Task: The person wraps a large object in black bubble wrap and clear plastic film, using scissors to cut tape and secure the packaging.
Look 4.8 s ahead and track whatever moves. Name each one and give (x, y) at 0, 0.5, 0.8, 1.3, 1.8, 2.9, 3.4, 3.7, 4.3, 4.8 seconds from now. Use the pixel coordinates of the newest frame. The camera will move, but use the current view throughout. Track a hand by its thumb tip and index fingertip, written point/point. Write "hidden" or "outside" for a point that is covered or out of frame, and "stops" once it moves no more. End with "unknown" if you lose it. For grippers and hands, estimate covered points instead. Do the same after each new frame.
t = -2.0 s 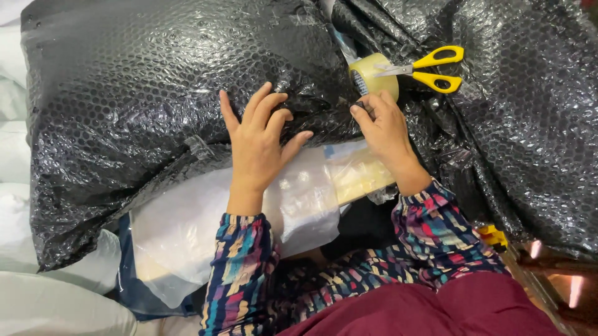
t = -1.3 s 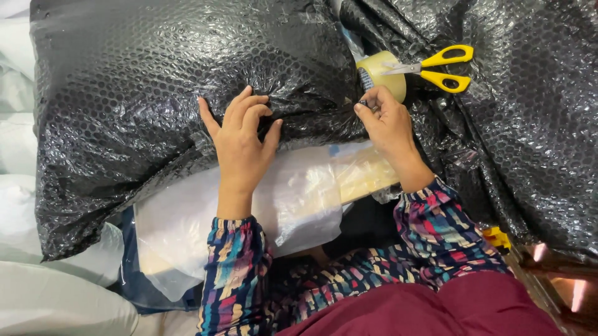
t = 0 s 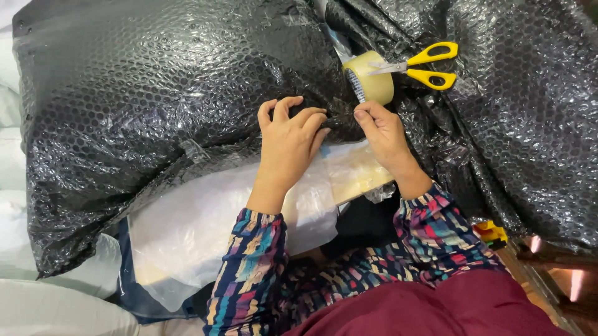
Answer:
yellow-handled scissors: (417, 67) (417, 67) (417, 67) (417, 67) (417, 67) (396, 61) (404, 64) (406, 57) (411, 40) (397, 41)
left hand: (325, 125)/(321, 120) (324, 111)/(320, 108) (328, 117)/(327, 116) (346, 141)/(341, 116) (377, 131)/(380, 103) (355, 77)/(354, 42) (360, 77)/(352, 39) (361, 76)/(352, 38) (361, 60)/(364, 55) (360, 60)/(364, 64)
right hand: (359, 112)/(353, 118) (354, 106)/(355, 104) (352, 106)/(357, 104) (362, 106)/(366, 105) (355, 126)/(354, 119) (394, 57)/(385, 45) (410, 72)/(401, 48) (404, 56)/(402, 45) (413, 37)/(405, 42) (393, 57)/(385, 38)

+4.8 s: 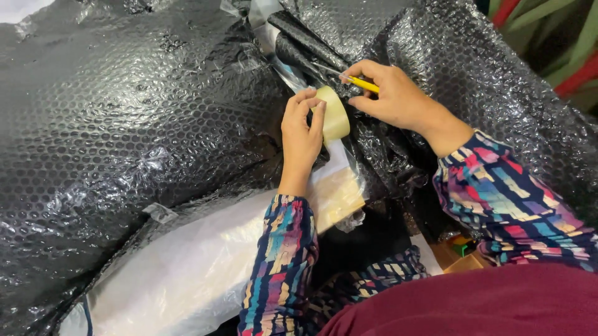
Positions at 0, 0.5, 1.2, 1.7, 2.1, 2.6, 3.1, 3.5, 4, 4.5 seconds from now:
yellow-handled scissors: (353, 81) (335, 94) (340, 77) (341, 72) (341, 67) (343, 78) (353, 91) (356, 107) (355, 117) (366, 98)
left hand: (321, 104)/(325, 105) (324, 105)/(323, 106) (341, 121)/(314, 90) (341, 124)/(312, 94) (339, 123)/(320, 95) (330, 112)/(322, 94) (321, 106)/(322, 110) (316, 104)/(316, 106) (313, 103)/(316, 104) (315, 107)/(319, 110)
right hand: (352, 100)/(342, 82) (335, 101)/(328, 94) (338, 86)/(331, 80) (337, 82)/(332, 77) (336, 80)/(332, 73) (340, 91)/(335, 84) (338, 108)/(341, 95) (340, 127)/(350, 113) (338, 138)/(347, 125) (347, 114)/(356, 102)

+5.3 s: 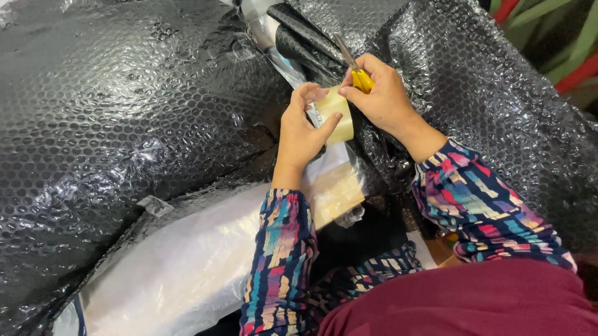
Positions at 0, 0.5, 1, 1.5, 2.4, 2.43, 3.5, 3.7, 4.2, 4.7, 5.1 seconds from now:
yellow-handled scissors: (359, 76) (360, 67) (364, 70) (374, 72) (396, 100) (396, 100) (378, 92) stops
left hand: (339, 115)/(318, 87) (338, 112)/(327, 100) (342, 114)/(335, 91) (339, 113)/(332, 90) stops
right hand: (342, 88)/(349, 83) (341, 83)/(350, 74) (344, 85)/(353, 79) (392, 86)/(365, 63) (415, 112)/(392, 92) (415, 113)/(392, 93) (396, 106)/(377, 81) (395, 105)/(374, 82) (395, 102)/(374, 83) (394, 99)/(375, 83) (396, 95)/(377, 83)

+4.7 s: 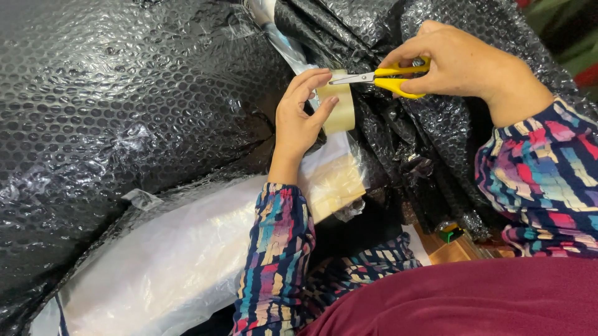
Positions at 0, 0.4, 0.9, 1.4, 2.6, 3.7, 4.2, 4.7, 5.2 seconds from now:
yellow-handled scissors: (384, 78) (385, 77) (385, 80) (381, 81) (380, 80) (372, 80) (371, 80) (373, 82) (382, 72)
left hand: (335, 97)/(332, 77) (336, 97)/(333, 78) (335, 97)/(332, 77) (335, 97)/(333, 78) (334, 97)/(333, 78) (334, 95)/(333, 78) (334, 96)/(333, 78) (334, 96)/(333, 77) (331, 94)/(318, 63)
right hand: (402, 88)/(381, 70) (404, 84)/(383, 69) (403, 89)/(382, 73) (397, 94)/(378, 69) (395, 92)/(378, 71) (388, 92)/(369, 72) (387, 91)/(368, 71) (392, 85)/(369, 73) (393, 85)/(386, 71)

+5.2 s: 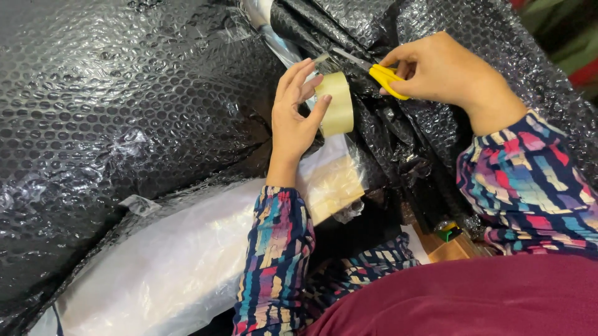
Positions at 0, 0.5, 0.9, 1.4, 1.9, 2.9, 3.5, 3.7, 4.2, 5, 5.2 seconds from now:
yellow-handled scissors: (377, 73) (363, 82) (357, 88) (364, 94) (370, 100) (360, 90) (384, 64) (387, 87) (375, 96) (373, 86) (376, 91)
cut strip of clear tape: (320, 59) (319, 59) (319, 59) (318, 56) (317, 52) (309, 48) (308, 50) (312, 48) (314, 48) (328, 58) (329, 61)
left hand: (327, 95)/(314, 64) (325, 93)/(314, 65) (325, 93)/(313, 64) (336, 100)/(312, 61) (337, 103)/(313, 59) (321, 86)/(304, 56) (316, 88)/(303, 56) (318, 89)/(304, 55) (320, 89)/(308, 56) (323, 96)/(316, 62) (323, 95)/(320, 66)
right hand: (389, 86)/(382, 71) (382, 92)/(387, 93) (331, 95)/(323, 83) (334, 91)/(336, 90) (331, 69)/(334, 75) (362, 99)/(358, 83) (380, 83)/(375, 51) (388, 100)/(369, 75) (379, 100)/(356, 86) (364, 91)/(359, 68) (343, 81)/(338, 35)

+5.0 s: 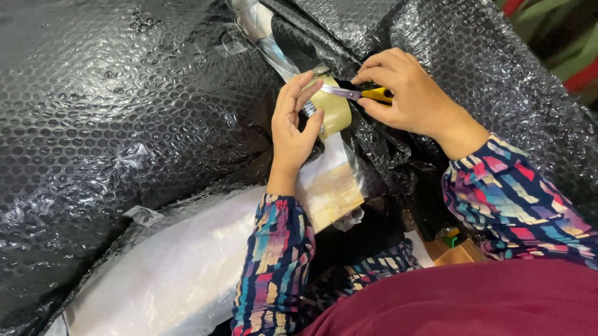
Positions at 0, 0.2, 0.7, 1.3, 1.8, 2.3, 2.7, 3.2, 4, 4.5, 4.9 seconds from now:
black bubble-wrapped package: (124, 146) (124, 146) (124, 146) (124, 146) (108, 149) (105, 147) (106, 149) (104, 151) (111, 153) stops
cut strip of clear tape: (321, 71) (323, 74) (327, 73) hidden hidden (298, 153) (304, 156) (305, 147) (303, 157) (300, 152) (303, 144)
left hand: (318, 107)/(310, 75) (318, 107)/(314, 79) (319, 108)/(332, 103) (281, 104)/(314, 101) (334, 108)/(344, 107) (283, 165)/(264, 150) (278, 141)/(268, 143) (278, 143)/(280, 133) (279, 136)/(275, 139) (270, 147)/(265, 130) (266, 142)/(269, 138)
right hand: (359, 101)/(353, 79) (337, 93)/(330, 50) (338, 78)/(330, 52) (314, 167)/(304, 159) (317, 157)/(308, 148) (327, 154)/(316, 143) (326, 159)/(312, 145) (321, 149)/(311, 135) (317, 155)/(311, 134) (310, 153)/(306, 127) (313, 147)/(308, 130)

